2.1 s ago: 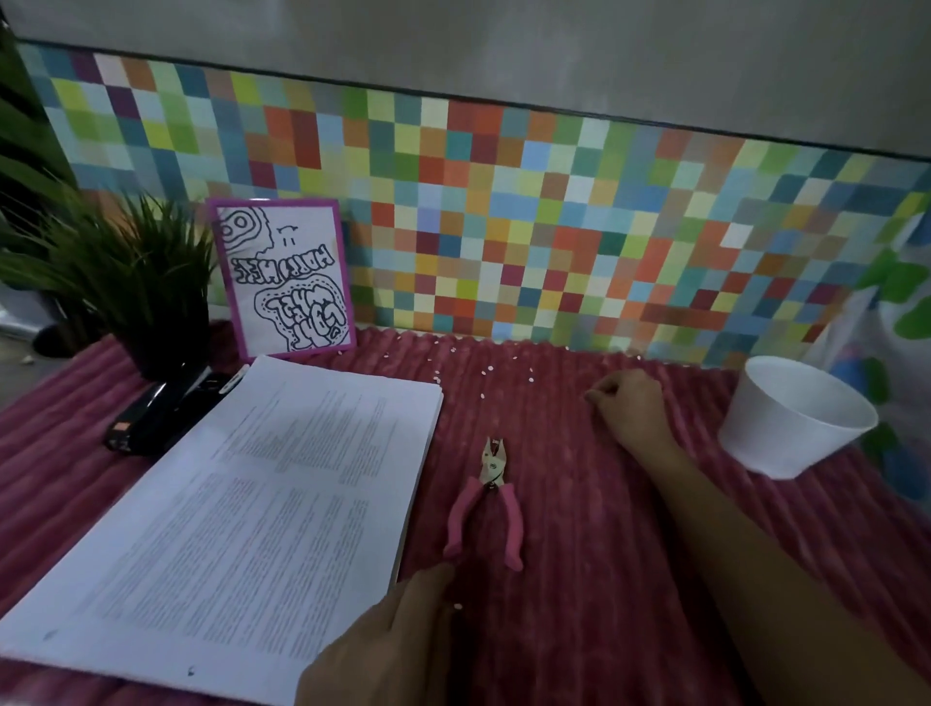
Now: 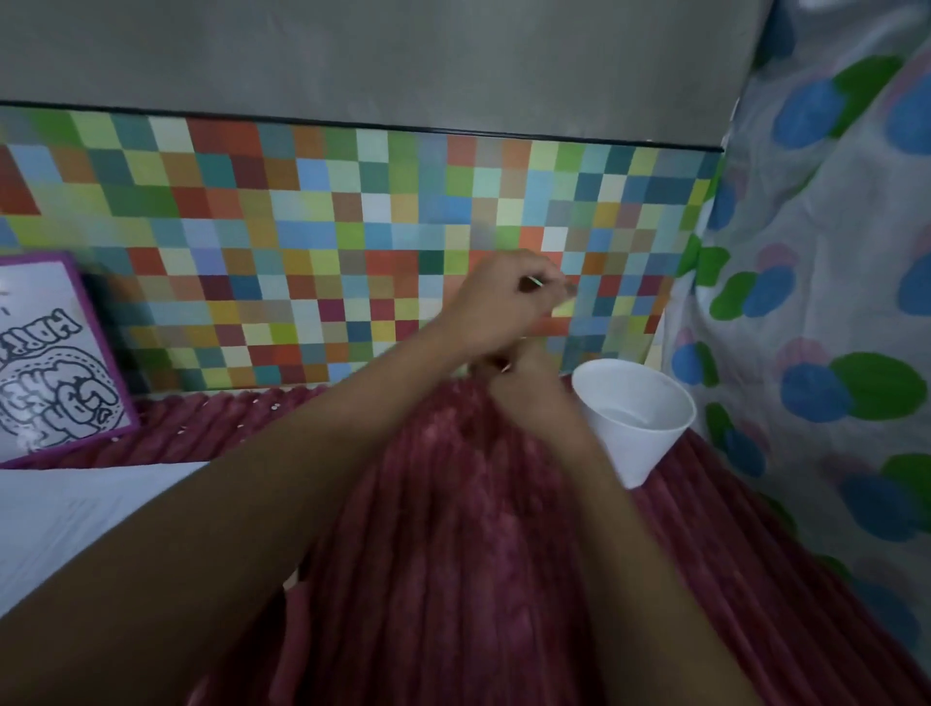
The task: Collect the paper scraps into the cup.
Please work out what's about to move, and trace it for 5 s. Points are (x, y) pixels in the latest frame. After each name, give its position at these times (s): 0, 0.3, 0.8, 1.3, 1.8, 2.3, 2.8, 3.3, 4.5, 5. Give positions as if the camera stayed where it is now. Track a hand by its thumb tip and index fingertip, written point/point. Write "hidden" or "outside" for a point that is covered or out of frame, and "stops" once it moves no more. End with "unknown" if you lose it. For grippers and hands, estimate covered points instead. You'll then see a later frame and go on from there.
left hand: (564, 287)/(561, 296) (571, 312)/(563, 319) (623, 376)/(614, 377) (513, 345)/(514, 354) (311, 463)/(301, 456) (290, 440)/(282, 461) (300, 420)/(298, 440) (310, 419)/(302, 436) (377, 338)/(375, 353) (607, 347)/(619, 357)
right hand: (478, 357)/(486, 366) (653, 349)/(650, 365) (643, 389)/(642, 382) (568, 317)/(546, 306) (365, 428)/(369, 419) (376, 403)/(373, 408) (373, 408)/(371, 427) (333, 415)/(337, 428) (448, 304)/(449, 328) (649, 364)/(643, 365)

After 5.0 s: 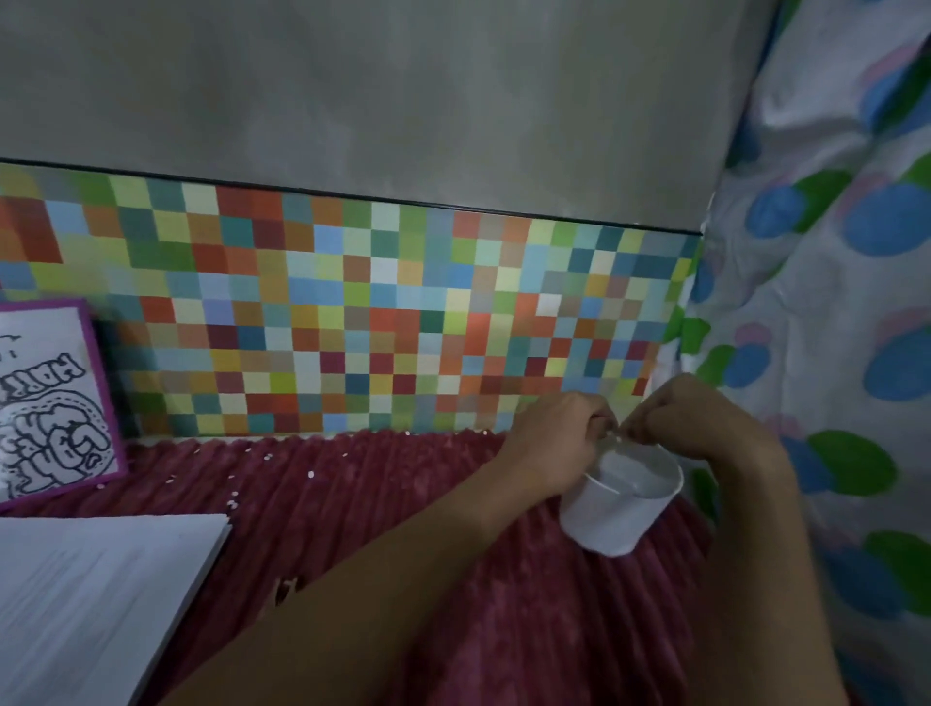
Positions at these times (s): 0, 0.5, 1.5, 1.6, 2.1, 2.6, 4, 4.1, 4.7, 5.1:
left hand: (599, 415)/(610, 424) (601, 434)/(606, 439) (540, 411)/(565, 387) (473, 405)/(493, 384) (220, 462)/(225, 474) (237, 503)/(236, 504) (233, 467)/(226, 484) (233, 467)/(221, 489) (203, 442)/(194, 471) (385, 399)/(357, 428)
right hand: (639, 432)/(633, 433) (640, 437)/(638, 430) (598, 383)/(586, 373) (540, 378)/(526, 367) (313, 472)/(312, 468) (340, 459)/(333, 471) (355, 448)/(352, 448) (353, 450)/(350, 453) (400, 400)/(392, 414) (589, 391)/(598, 403)

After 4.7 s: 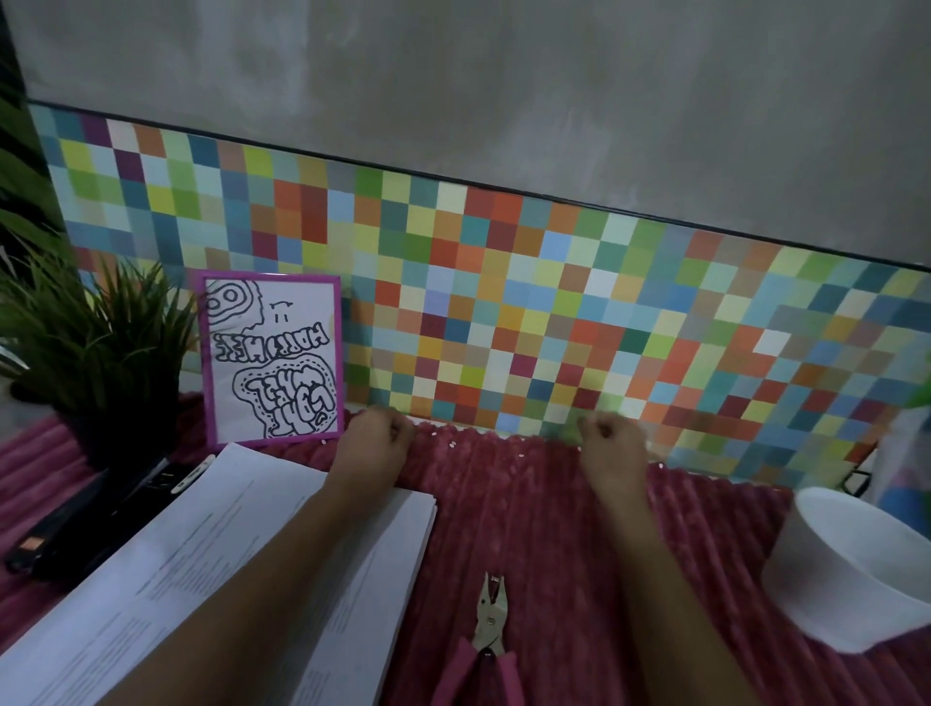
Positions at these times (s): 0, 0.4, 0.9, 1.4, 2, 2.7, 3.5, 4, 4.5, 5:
left hand: (408, 420)/(401, 447) (604, 418)/(579, 443) (828, 492)/(810, 513) (863, 504)/(840, 510) (836, 492)/(850, 482) (412, 419)/(419, 422) (420, 411)/(423, 425) (408, 407)/(407, 428) (478, 408)/(479, 424) (514, 444)/(515, 466)
right hand: (588, 415)/(577, 428) (845, 454)/(861, 472) (907, 527)/(908, 531) (899, 528)/(885, 534) (916, 521)/(872, 514) (466, 446)/(467, 458) (531, 423)/(523, 430) (525, 453)/(519, 461) (555, 439)/(543, 445) (599, 445)/(591, 453)

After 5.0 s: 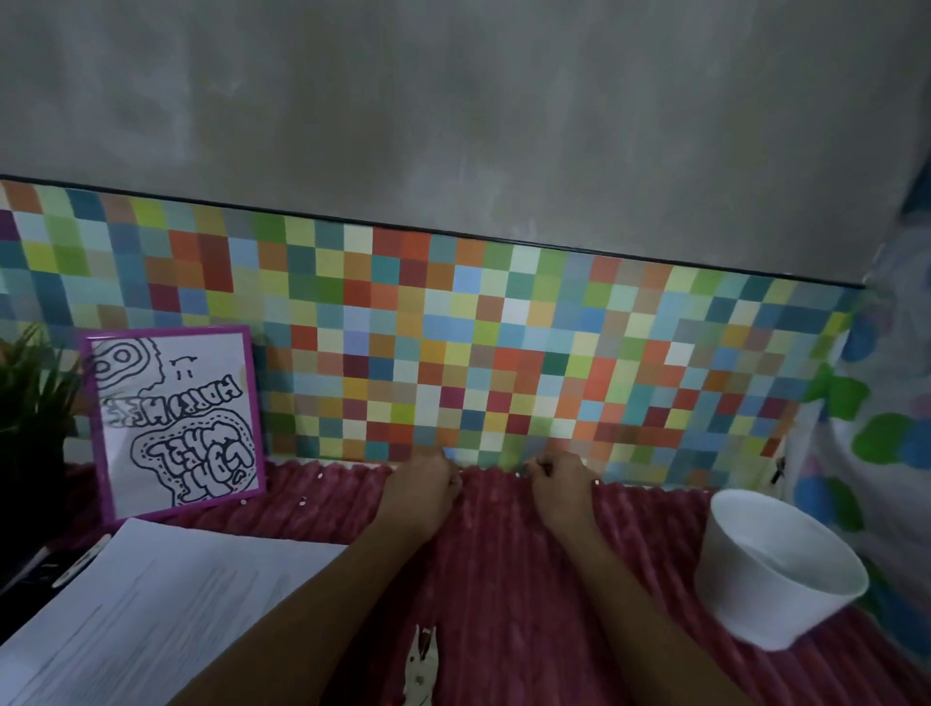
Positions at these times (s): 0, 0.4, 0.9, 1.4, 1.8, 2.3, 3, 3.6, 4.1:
left hand: (449, 478)/(450, 501) (433, 467)/(437, 483) (508, 450)/(512, 462) (759, 498)/(767, 504) (747, 494)/(759, 507) (633, 448)/(633, 455) (512, 467)/(519, 476) (507, 444)/(509, 462) (581, 538)/(590, 550)
right hand: (535, 469)/(527, 478) (534, 475)/(517, 482) (663, 418)/(676, 445) (780, 500)/(774, 498) (793, 526)/(794, 519) (757, 450)/(726, 427) (598, 485)/(588, 482) (620, 500)/(605, 493) (612, 500)/(608, 504)

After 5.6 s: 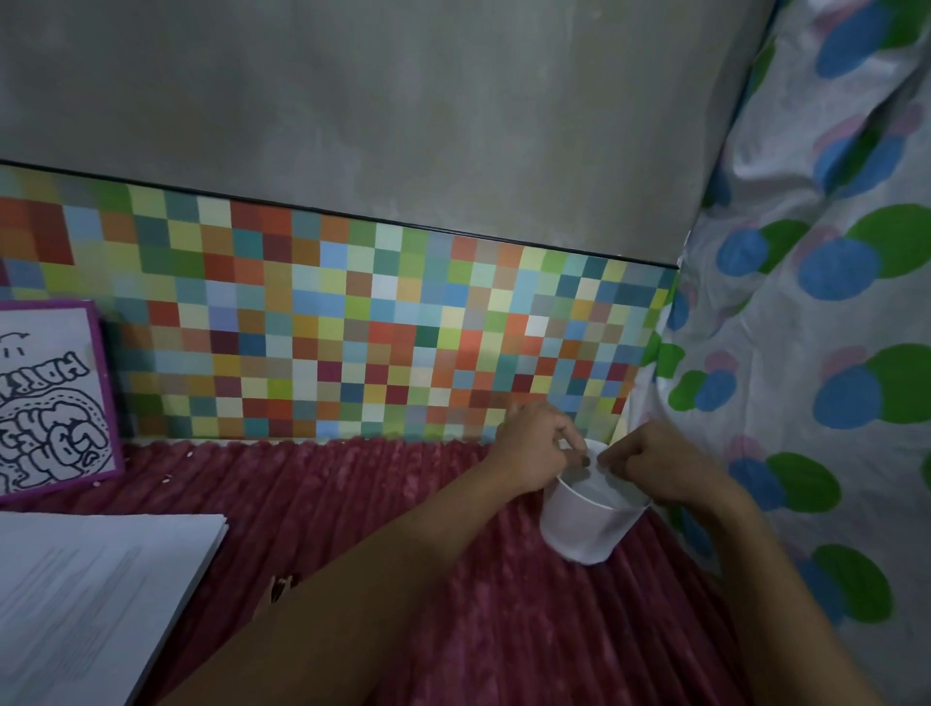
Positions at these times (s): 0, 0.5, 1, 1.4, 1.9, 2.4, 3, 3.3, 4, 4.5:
small white paper scrap: (189, 454) (189, 454) (189, 454) (189, 454) (189, 454) (185, 452) (248, 403) (283, 376) hidden hidden
left hand: (588, 457)/(587, 454) (544, 432)/(549, 410) (132, 444)/(132, 457) (65, 481)/(81, 478) (86, 467)/(88, 471) (68, 467)/(85, 469) (153, 514)/(150, 491) (222, 449)/(244, 429) (585, 443)/(592, 452) (571, 450)/(578, 452)
right hand: (622, 462)/(599, 471) (610, 453)/(580, 433) (266, 453)/(249, 450) (158, 485)/(174, 492) (224, 445)/(187, 449) (204, 441)/(189, 455) (220, 431)/(209, 451) (291, 374)/(286, 389) (627, 451)/(627, 460) (607, 467)/(613, 467)

